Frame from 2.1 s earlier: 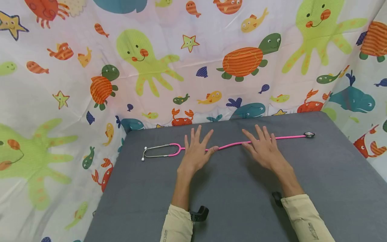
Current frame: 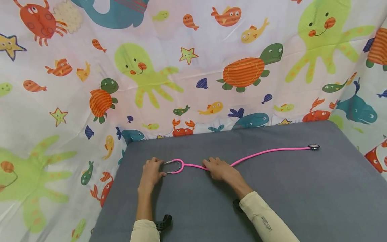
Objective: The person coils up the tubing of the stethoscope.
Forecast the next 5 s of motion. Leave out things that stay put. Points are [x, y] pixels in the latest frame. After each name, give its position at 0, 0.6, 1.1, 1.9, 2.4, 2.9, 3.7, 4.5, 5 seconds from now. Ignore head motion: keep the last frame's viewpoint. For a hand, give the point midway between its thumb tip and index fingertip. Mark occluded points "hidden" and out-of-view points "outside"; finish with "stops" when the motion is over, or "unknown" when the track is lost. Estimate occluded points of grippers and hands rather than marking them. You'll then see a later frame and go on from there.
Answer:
pink stethoscope: [233, 165] [206, 163] [227, 150] [223, 154] [210, 164] [208, 159] [197, 143] [203, 147] [205, 145]
left hand: [167, 167] [175, 164] [192, 160] [203, 164] [207, 169] [205, 162] [201, 149] [211, 154] [215, 158]
right hand: [208, 169] [210, 167] [205, 167] [201, 164] [211, 156] [211, 162] [207, 177] [214, 149] [215, 145]

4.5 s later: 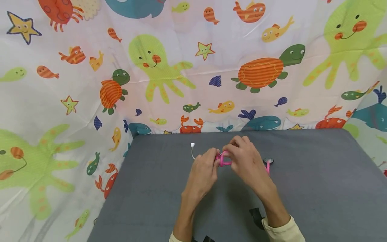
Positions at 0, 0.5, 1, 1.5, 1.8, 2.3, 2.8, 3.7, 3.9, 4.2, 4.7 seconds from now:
pink stethoscope: [223, 160] [224, 158] [228, 163] [228, 156] [219, 144] [219, 149] [226, 168] [220, 154] [210, 146] [206, 146] [222, 164]
left hand: [221, 158] [225, 162] [227, 167] [222, 158] [218, 147] [218, 152] [226, 171] [223, 156] [216, 147] [211, 145] [222, 165]
right hand: [225, 153] [226, 149] [229, 153] [234, 152] [222, 165] [226, 160] [230, 160] [224, 159] [223, 166] [226, 169] [231, 158]

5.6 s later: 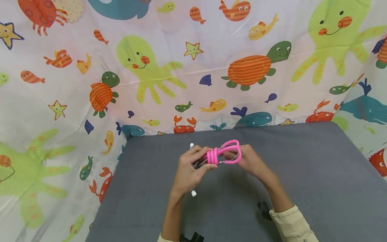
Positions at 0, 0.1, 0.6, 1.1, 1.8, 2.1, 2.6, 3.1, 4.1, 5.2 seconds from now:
pink stethoscope: [214, 156] [212, 152] [204, 146] [218, 161] [222, 174] [220, 168] [216, 155] [214, 150] [218, 150] [225, 156]
left hand: [217, 159] [216, 155] [209, 146] [219, 163] [223, 178] [222, 169] [218, 157] [214, 150] [216, 150] [225, 157]
right hand: [224, 156] [224, 157] [224, 174] [228, 155] [230, 155] [228, 157] [225, 161] [220, 162] [226, 158] [241, 144]

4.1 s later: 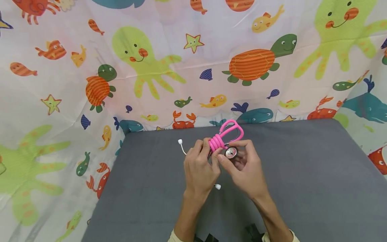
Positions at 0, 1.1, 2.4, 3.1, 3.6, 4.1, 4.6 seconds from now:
pink stethoscope: [218, 143] [226, 149] [222, 145] [227, 152] [231, 158] stops
left hand: [216, 144] [225, 150] [222, 147] [227, 153] [231, 158] stops
right hand: [226, 151] [242, 137] [235, 158] [250, 140] [250, 146] stops

